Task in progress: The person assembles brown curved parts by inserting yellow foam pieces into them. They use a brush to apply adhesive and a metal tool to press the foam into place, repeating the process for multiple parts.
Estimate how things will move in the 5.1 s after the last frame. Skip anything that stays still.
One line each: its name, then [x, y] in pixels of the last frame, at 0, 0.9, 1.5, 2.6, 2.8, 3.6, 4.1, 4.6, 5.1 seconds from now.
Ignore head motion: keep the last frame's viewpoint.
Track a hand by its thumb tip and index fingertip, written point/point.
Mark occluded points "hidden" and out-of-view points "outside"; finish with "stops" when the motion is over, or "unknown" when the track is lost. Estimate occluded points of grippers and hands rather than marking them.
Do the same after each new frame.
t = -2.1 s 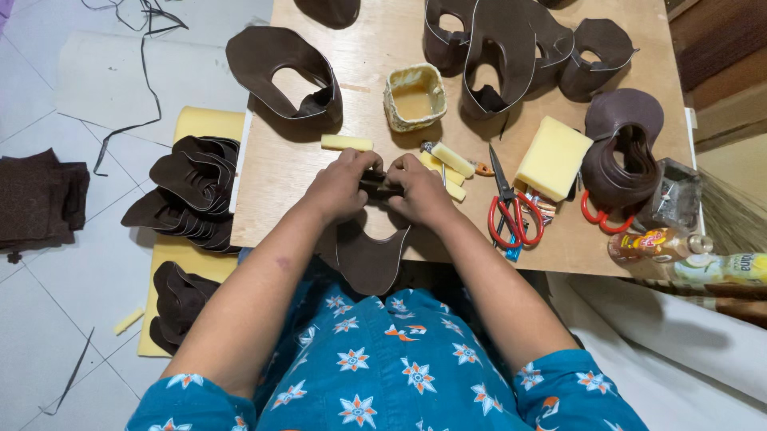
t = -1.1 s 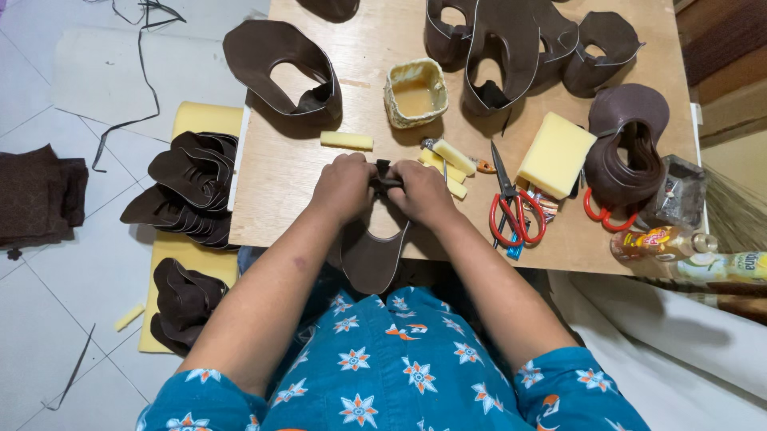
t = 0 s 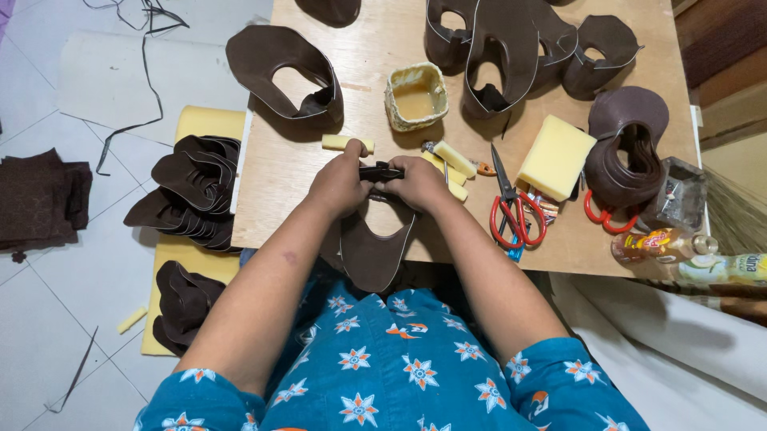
brown leather shoe upper: [374, 237] [360, 194] [387, 263] [387, 265] [383, 260] [417, 137] [404, 132] [412, 158] [402, 164]
left hand: [369, 185]/[361, 154] [340, 138]/[325, 123] [372, 202]/[367, 180] [368, 215]/[369, 196] [375, 191]/[361, 170] [363, 169]/[358, 144] [375, 172]/[368, 155] [376, 181]/[368, 163] [370, 177]/[353, 158]
right hand: [379, 188]/[388, 178] [402, 159]/[403, 155] [381, 219]/[385, 203] [381, 218]/[385, 209] [385, 206]/[388, 202] [412, 162]/[415, 150] [389, 177]/[391, 164] [402, 164]/[393, 160] [388, 187]/[384, 168]

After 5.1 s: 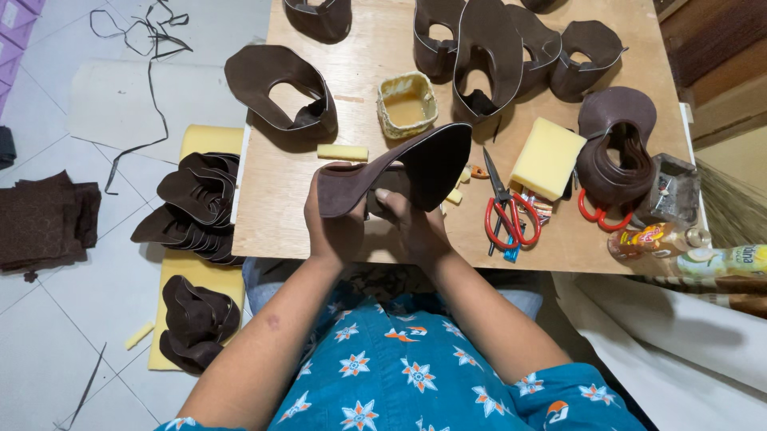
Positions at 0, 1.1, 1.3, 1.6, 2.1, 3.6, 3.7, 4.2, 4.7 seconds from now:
brown leather shoe upper: [398, 171] [362, 273] [354, 272] [362, 268] [359, 272] [360, 269] [359, 268] [360, 266] [365, 262]
left hand: [367, 185]/[349, 167] [319, 162]/[348, 166] [370, 231]/[364, 187] [369, 225]/[358, 201] [361, 220]/[358, 200] [361, 229]/[367, 195] [358, 226]/[366, 193] [367, 221]/[368, 206] [371, 211]/[362, 190]
right hand: [385, 194]/[381, 176] [391, 217]/[384, 192] [377, 213]/[371, 186] [376, 213]/[378, 197] [375, 226]/[378, 218] [381, 223]/[376, 212] [381, 227]/[375, 216] [381, 228]/[375, 214] [379, 214]/[390, 189]

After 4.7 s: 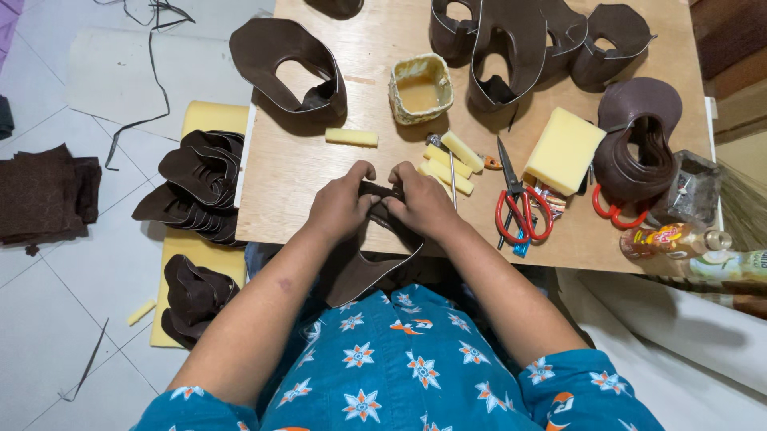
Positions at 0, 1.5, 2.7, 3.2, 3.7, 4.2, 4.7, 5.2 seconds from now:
brown leather shoe upper: [369, 249] [377, 238] [373, 246] [326, 190] stops
left hand: [377, 198]/[369, 176] [342, 190]/[351, 165] [372, 190]/[362, 166] [399, 177]/[380, 182] [391, 184]/[381, 192] [382, 193]/[375, 201] [363, 190]/[366, 196] [376, 179]/[370, 181]
right hand: [385, 201]/[397, 176] [409, 189]/[408, 173] [397, 193]/[384, 184] [400, 200]/[399, 193] [398, 211]/[393, 202] [405, 214]/[397, 202] [399, 224]/[390, 199] [394, 219]/[390, 195]

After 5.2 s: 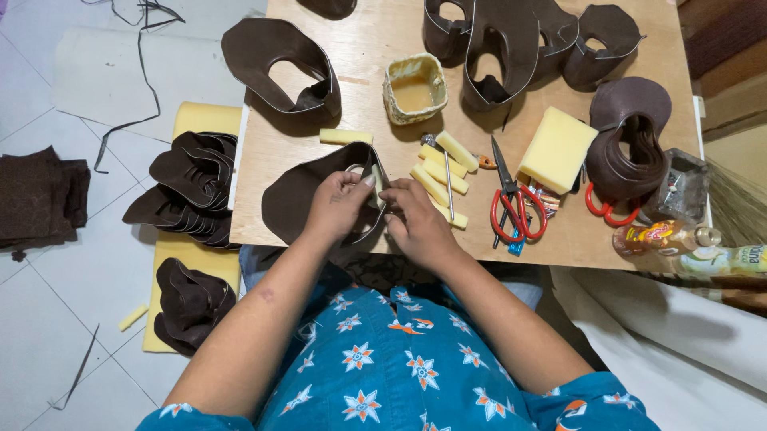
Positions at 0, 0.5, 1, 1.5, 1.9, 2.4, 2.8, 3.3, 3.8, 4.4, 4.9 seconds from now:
orange-handled glue brush: [473, 158] [456, 150] [463, 153] [485, 135] [467, 93] [438, 70] [461, 109] [398, 173] [398, 186] [391, 187] [395, 179]
left hand: [371, 180]/[364, 182] [361, 186]/[362, 184] [353, 182]/[361, 183] [355, 181]/[364, 184] [356, 178]/[363, 181] [364, 180]/[370, 181] [365, 178]/[372, 182] [366, 177]/[375, 180] [365, 180]/[373, 182] [364, 179]/[372, 182] [368, 183]/[367, 157]
right hand: [389, 219]/[385, 195] [470, 159]/[469, 143] [476, 163]/[471, 149] [487, 145]/[494, 138] [469, 98]/[473, 85] [435, 72]/[442, 64] [467, 98]/[472, 95] [397, 173]/[405, 163] [404, 185]/[409, 180] [402, 195]/[405, 183] [394, 189]/[395, 173]

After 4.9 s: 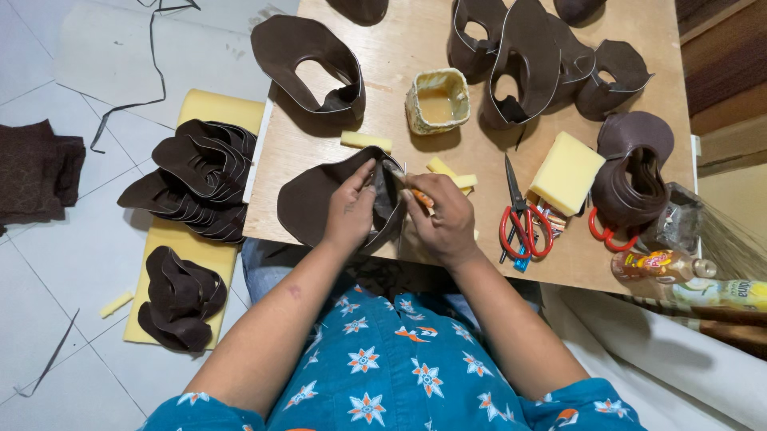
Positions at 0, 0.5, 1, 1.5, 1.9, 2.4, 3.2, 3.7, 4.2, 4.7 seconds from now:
brown leather shoe upper: [338, 200] [339, 202] [336, 199] [336, 204] [337, 208] [333, 203] [349, 203] [363, 216] [373, 259] [372, 253]
orange-handled glue brush: [410, 187] [406, 190] [418, 196] [419, 199] [428, 204] [414, 200] [493, 173] stops
left hand: [374, 188]/[376, 162] [376, 186]/[380, 168] [365, 183]/[371, 174] [362, 188]/[359, 175] [362, 187]/[360, 176] [361, 187]/[359, 175] [343, 184]/[336, 156] [331, 170]/[332, 176] [361, 235]/[377, 194] [368, 198]/[369, 195]
right hand: [406, 196]/[408, 181] [405, 199]/[406, 186] [416, 205]/[421, 192] [416, 203]/[421, 194] [438, 195]/[434, 194] [416, 210]/[416, 199] [506, 178]/[530, 169] [399, 204]/[420, 158] [423, 219]/[407, 199] [404, 217]/[397, 203]

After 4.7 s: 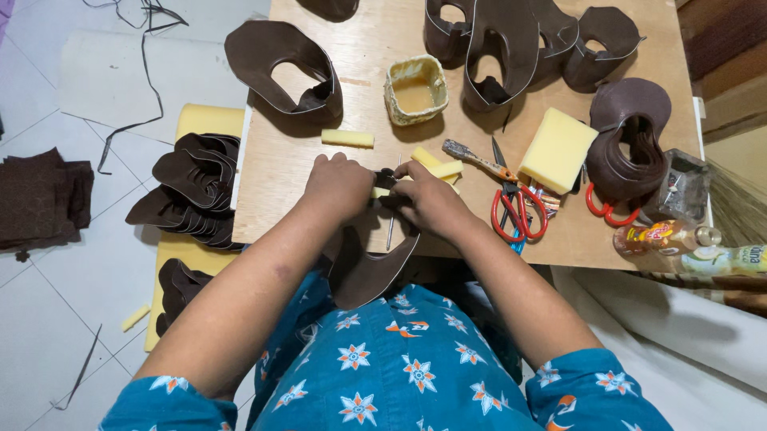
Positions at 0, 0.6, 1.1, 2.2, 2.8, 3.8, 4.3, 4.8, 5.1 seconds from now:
brown leather shoe upper: [372, 249] [371, 249] [369, 239] [388, 198] [382, 139] [400, 175] [395, 173] [385, 160] [351, 156]
left hand: [362, 194]/[364, 191] [364, 215]/[376, 196] [366, 191]/[377, 187] [317, 171]/[306, 170] [350, 161]/[357, 161] [356, 175]/[344, 151] [346, 172]/[343, 161] [342, 174]/[359, 164] [349, 175]/[358, 172]
right hand: [401, 210]/[393, 197] [398, 210]/[396, 199] [391, 201]/[395, 180] [402, 170]/[397, 170] [400, 153]/[389, 151] [388, 173]/[382, 158] [391, 176]/[377, 171] [391, 169]/[389, 160] [382, 175]/[381, 167]

